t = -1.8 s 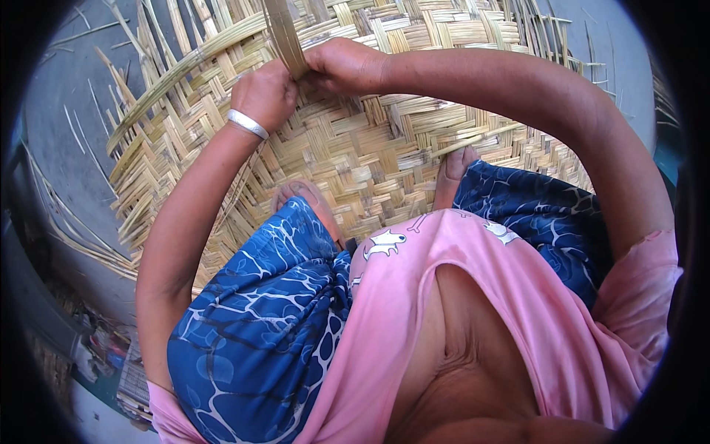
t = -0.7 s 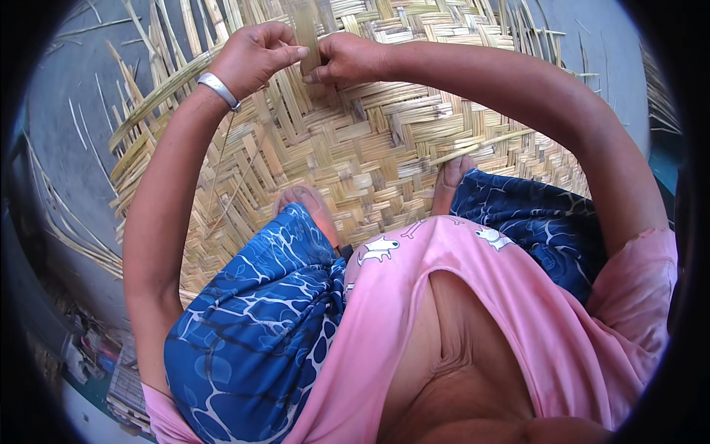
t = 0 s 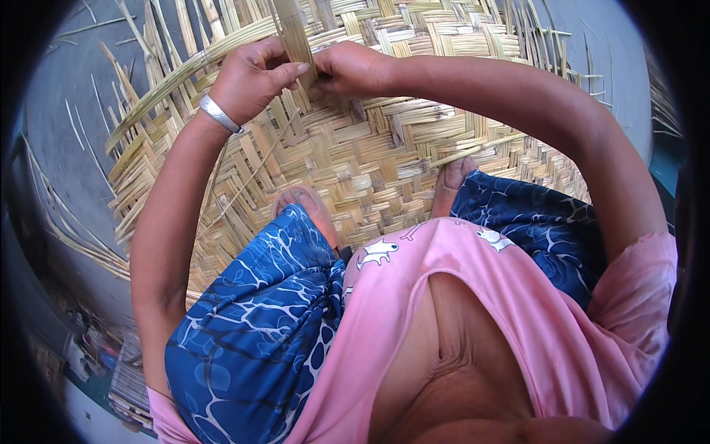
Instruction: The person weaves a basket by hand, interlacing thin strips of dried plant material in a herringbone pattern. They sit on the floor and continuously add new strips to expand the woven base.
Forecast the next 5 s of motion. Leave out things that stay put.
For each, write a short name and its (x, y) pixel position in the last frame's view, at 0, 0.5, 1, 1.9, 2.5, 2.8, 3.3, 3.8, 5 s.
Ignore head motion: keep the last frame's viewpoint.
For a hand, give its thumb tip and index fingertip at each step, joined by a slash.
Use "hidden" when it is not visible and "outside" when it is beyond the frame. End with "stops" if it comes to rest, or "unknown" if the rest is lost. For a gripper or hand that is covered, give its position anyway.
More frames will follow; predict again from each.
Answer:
long flat reed strip: (183, 73) (183, 73) (183, 73) (183, 73) (183, 73) (183, 73) (183, 73) (183, 73) (191, 52)
wide flat reed strip: (295, 36) (280, 39) (341, 39) (292, 26) (294, 21) (298, 22) outside stops
thin reed splinter: hidden hidden hidden hidden (229, 117) (229, 117) (245, 122) (265, 145) hidden
left hand: (305, 68)/(305, 63) (300, 76)/(302, 69) (325, 79)/(330, 69) (300, 57)/(293, 52) (252, 135)/(212, 106) (241, 201)/(215, 173) (244, 167)/(234, 158) (263, 166)/(256, 163) (146, 51)/(170, 40)
right hand: (315, 92)/(312, 85) (312, 91)/(310, 87) (322, 96)/(321, 89) (310, 67)/(319, 71) (311, 73)/(322, 68) (306, 71)/(325, 68) (279, 144)/(261, 131) (289, 122)/(273, 113) (267, 38)/(269, 26)

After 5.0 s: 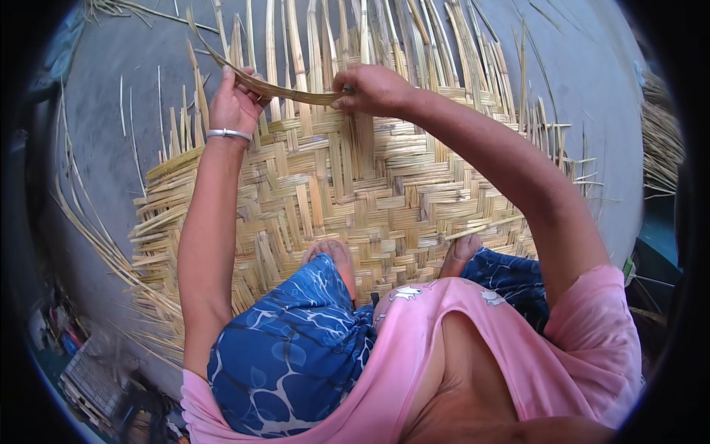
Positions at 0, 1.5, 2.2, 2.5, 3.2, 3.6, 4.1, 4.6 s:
long flat reed strip: (272, 90) (277, 59) (234, 89) (232, 113) (215, 126) (250, 124) (256, 120) (261, 107)
left hand: (229, 69)/(254, 69) (289, 62)/(291, 54) (281, 106)/(290, 98) (285, 126)/(295, 118) (273, 124)/(264, 113) (342, 125)/(321, 127) (336, 128)/(321, 131) (348, 124)/(322, 132)
right hand: (341, 104)/(343, 92) (334, 88)/(338, 83) (345, 102)/(339, 94) (349, 108)/(339, 100) (345, 112)/(331, 89) (349, 110)/(338, 89) (343, 54)/(343, 43) (334, 27)/(338, 11)

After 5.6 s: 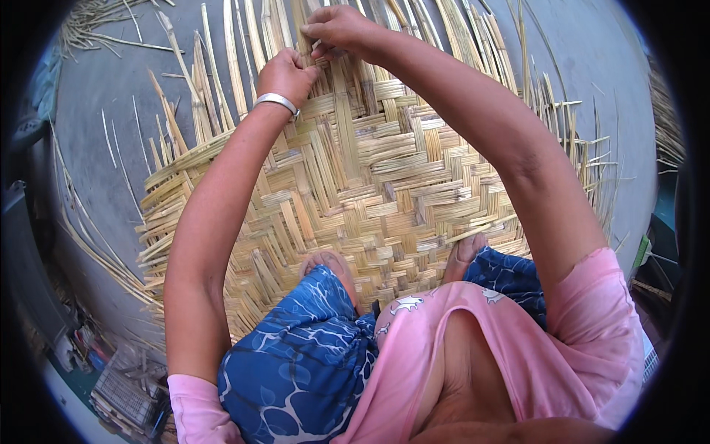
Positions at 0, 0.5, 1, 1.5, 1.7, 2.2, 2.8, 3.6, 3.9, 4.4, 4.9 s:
split reed strip: (304, 44) (300, 48) (299, 47) (303, 49) (303, 50) (301, 46) (296, 50) (297, 59) (300, 61) (299, 61) (287, 55)
left hand: (314, 71)/(298, 74) (316, 73)/(297, 70) (316, 72)/(299, 66) (314, 73)/(300, 68) (312, 75)/(299, 71) (317, 73)/(310, 73) (310, 74)/(299, 74) (299, 77)/(290, 69) (312, 132)/(304, 134) (330, 139)/(321, 136) (334, 130)/(321, 138)
right hand: (301, 32)/(301, 35) (302, 32)/(305, 33) (301, 31)/(307, 29) (305, 31)/(306, 33) (306, 33)/(303, 39) (305, 33)/(307, 39) (295, 42)/(303, 55) (306, 82)/(315, 90) (301, 80)/(314, 89) (309, 78)/(319, 87) (296, 82)/(309, 89)

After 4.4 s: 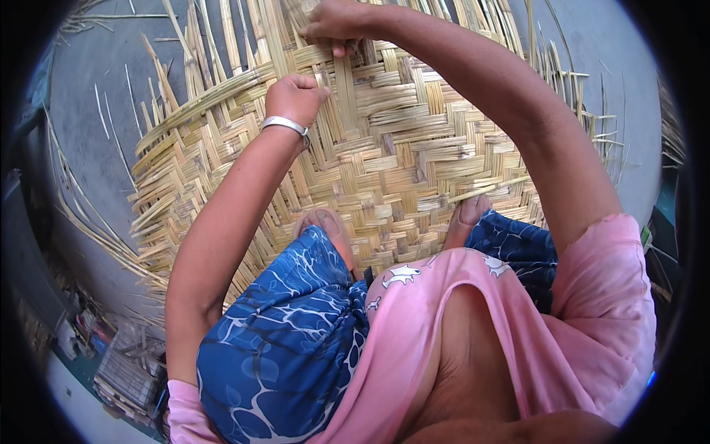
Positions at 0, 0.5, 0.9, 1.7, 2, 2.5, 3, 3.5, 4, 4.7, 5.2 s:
wide flat reed strip: (344, 78) (344, 78) (344, 78) (344, 78) (344, 78) (344, 78) (344, 78) (344, 78) (344, 78) (344, 78) (339, 56)
split reed strip: (297, 16) (287, 9) (288, 5) (301, 11) (304, 14) (297, 11) (301, 16) (302, 12) (276, 14) (260, 16) (305, 22)
left hand: (328, 90)/(318, 88) (333, 81)/(318, 89) (325, 81)/(316, 91) (326, 73)/(319, 86) (328, 72)/(322, 83) (322, 68)/(320, 83) (325, 66)/(320, 78) (313, 87)/(293, 104) (307, 91)/(289, 102) (319, 85)/(290, 97) (325, 83)/(314, 82)
right hand: (307, 30)/(318, 39) (293, 33)/(307, 42) (294, 32)/(306, 42) (301, 25)/(315, 42) (309, 25)/(317, 40) (300, 30)/(308, 38) (306, 30)/(313, 37) (320, 32)/(318, 26) (313, 41)/(301, 33) (310, 42)/(301, 34) (335, 32)/(349, 27)

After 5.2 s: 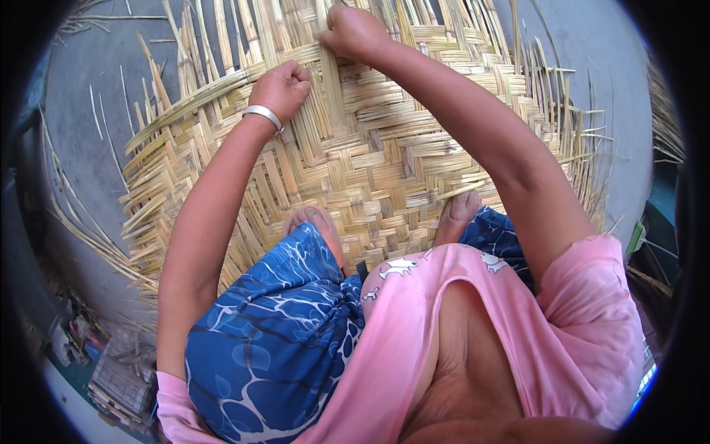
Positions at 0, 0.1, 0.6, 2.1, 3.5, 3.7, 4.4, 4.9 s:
long flat reed strip: (211, 92) (211, 92) (211, 92) (182, 88) (242, 26) (226, 49) (161, 114) (169, 127)
wide flat reed strip: (327, 55) (325, 53) (315, 35) hidden hidden hidden hidden hidden
left hand: (314, 83)/(304, 82) (318, 86)/(302, 86) (326, 86)/(301, 88) (172, 82)/(190, 76) (219, 46)/(222, 43) (221, 51)/(221, 41) (163, 105)/(161, 97) (170, 125)/(169, 115)
right hand: (324, 34)/(338, 29) (319, 33)/(331, 29) (317, 43)/(320, 26) (259, 79)/(263, 69) (257, 62)/(265, 51) (256, 70)/(261, 62) (260, 71)/(264, 63) (239, 84)/(231, 81)

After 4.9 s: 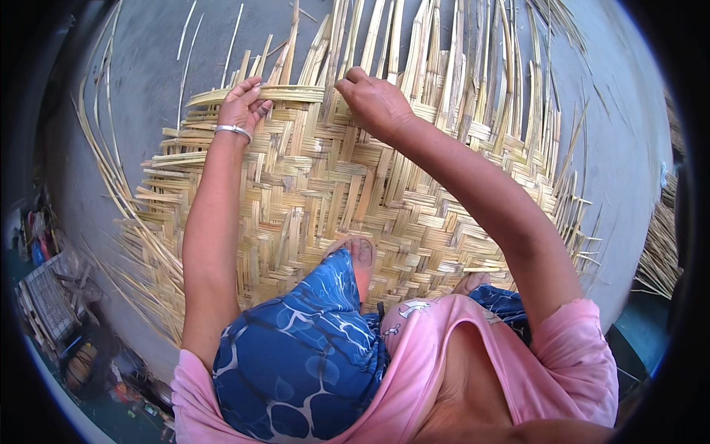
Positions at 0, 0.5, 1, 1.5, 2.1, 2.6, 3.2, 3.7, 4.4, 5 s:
long flat reed strip: (266, 92) (259, 73) (265, 43) (276, 41) (289, 37) (307, 38) (316, 42) (246, 66) (273, 89) (254, 89)
left hand: (257, 89)/(260, 80) (263, 73)/(270, 64) (271, 72)/(277, 64) (289, 69)/(285, 64) (307, 80)/(304, 78) (304, 78)/(298, 74) (303, 77)/(302, 72) (280, 73)/(283, 64) (266, 87)/(255, 87) (274, 82)/(255, 87)
right hand: (357, 99)/(350, 91) (309, 94)/(315, 91) (312, 88)/(317, 89) (311, 86)/(317, 86) (312, 83)/(318, 83) (317, 84)/(322, 86) (321, 82)/(324, 85) (314, 92)/(317, 86) (359, 127)/(356, 108) (358, 123)/(364, 97)

